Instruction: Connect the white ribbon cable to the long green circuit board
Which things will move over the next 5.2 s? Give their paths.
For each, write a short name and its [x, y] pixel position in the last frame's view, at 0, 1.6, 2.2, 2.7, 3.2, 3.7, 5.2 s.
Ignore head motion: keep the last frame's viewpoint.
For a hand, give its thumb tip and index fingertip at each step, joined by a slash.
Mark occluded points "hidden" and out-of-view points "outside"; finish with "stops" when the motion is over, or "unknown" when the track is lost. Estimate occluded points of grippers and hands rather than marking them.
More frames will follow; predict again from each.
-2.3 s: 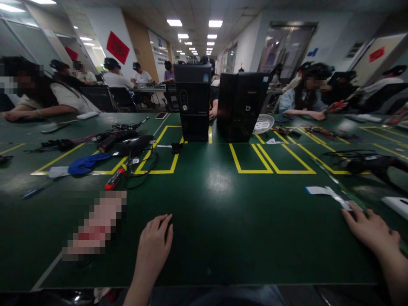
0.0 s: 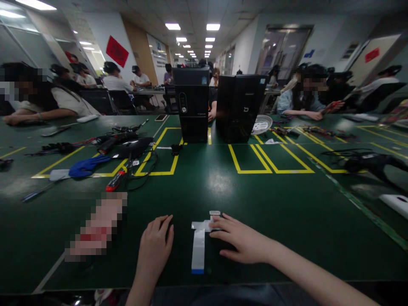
long green circuit board: [349, 196] hidden [265, 197] [206, 198] [197, 204] stops
left hand: [171, 226]/[171, 217] [171, 226]/[172, 216] [171, 226]/[172, 216] [171, 225]/[173, 216] [172, 226]/[172, 216] [193, 232]/[196, 220] [226, 240]/[225, 220]

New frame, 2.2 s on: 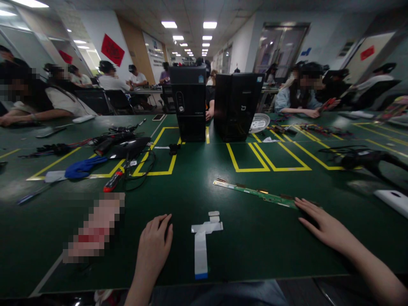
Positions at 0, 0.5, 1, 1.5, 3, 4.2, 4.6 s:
white ribbon cable: [201, 238] [201, 238] [201, 238] [201, 237] [205, 231] stops
long green circuit board: [263, 195] [204, 197] [195, 203] stops
left hand: [170, 225]/[171, 216] [170, 225]/[171, 216] [170, 225]/[171, 216] [192, 231]/[195, 219] [225, 238]/[224, 218] [227, 238]/[224, 218] [223, 237]/[223, 218]
right hand: [300, 218]/[293, 203] [240, 208]/[233, 194] [230, 219]/[225, 200] [231, 222]/[223, 205] [231, 223]/[223, 207] stops

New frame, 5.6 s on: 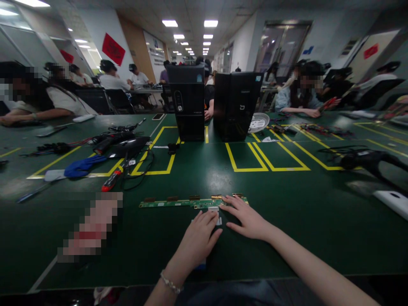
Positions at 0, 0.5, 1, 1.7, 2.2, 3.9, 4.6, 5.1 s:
white ribbon cable: [204, 229] [200, 233] [200, 233] [200, 232] [215, 231] [330, 192] [332, 198] [314, 203]
long green circuit board: [194, 203] [194, 204] [194, 203] [194, 202] [211, 201] [348, 190] stops
left hand: [219, 230]/[222, 216] [172, 224]/[174, 213] [166, 229]/[166, 217] stops
right hand: [228, 225]/[220, 207] [228, 224]/[220, 207] [226, 226]/[216, 209] [222, 235]/[211, 217] [239, 243]/[226, 217] [349, 206]/[353, 203] [350, 207]/[359, 209] [327, 214]/[327, 208]

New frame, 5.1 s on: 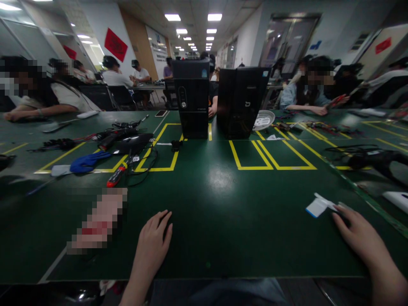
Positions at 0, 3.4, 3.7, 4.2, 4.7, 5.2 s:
white ribbon cable: [320, 203] [204, 234] [204, 234] [204, 234] [204, 234] [206, 230]
long green circuit board: [361, 193] hidden [269, 184] [210, 189] [211, 189] [198, 200]
left hand: [170, 225]/[170, 213] [170, 225]/[171, 213] [170, 225]/[172, 213] [170, 225]/[171, 213] [173, 225]/[176, 214] [223, 236]/[225, 219]

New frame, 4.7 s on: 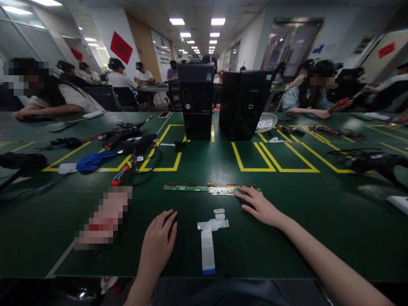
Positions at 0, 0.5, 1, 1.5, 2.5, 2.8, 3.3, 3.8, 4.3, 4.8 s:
long green circuit board: [213, 190] [200, 200] stops
left hand: [176, 224]/[179, 213] [225, 236]/[227, 219] [226, 236]/[227, 218] [226, 236]/[228, 217] [224, 233]/[227, 215] [224, 231]/[227, 215] [225, 231]/[225, 215] [225, 230]/[225, 215] [224, 230]/[226, 214] [208, 220]/[210, 202]
right hand: [242, 206]/[235, 195] [234, 221]/[226, 204] [234, 221]/[226, 205] [235, 219]/[227, 206] [235, 220]/[227, 206] stops

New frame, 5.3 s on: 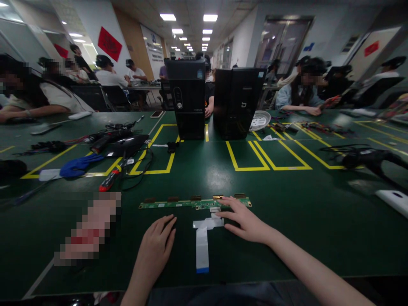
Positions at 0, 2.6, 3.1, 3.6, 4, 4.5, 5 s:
white ribbon cable: [202, 234] hidden [331, 189] [332, 194] [333, 198] [321, 201] [229, 219]
long green circuit board: [195, 203] hidden [350, 189] stops

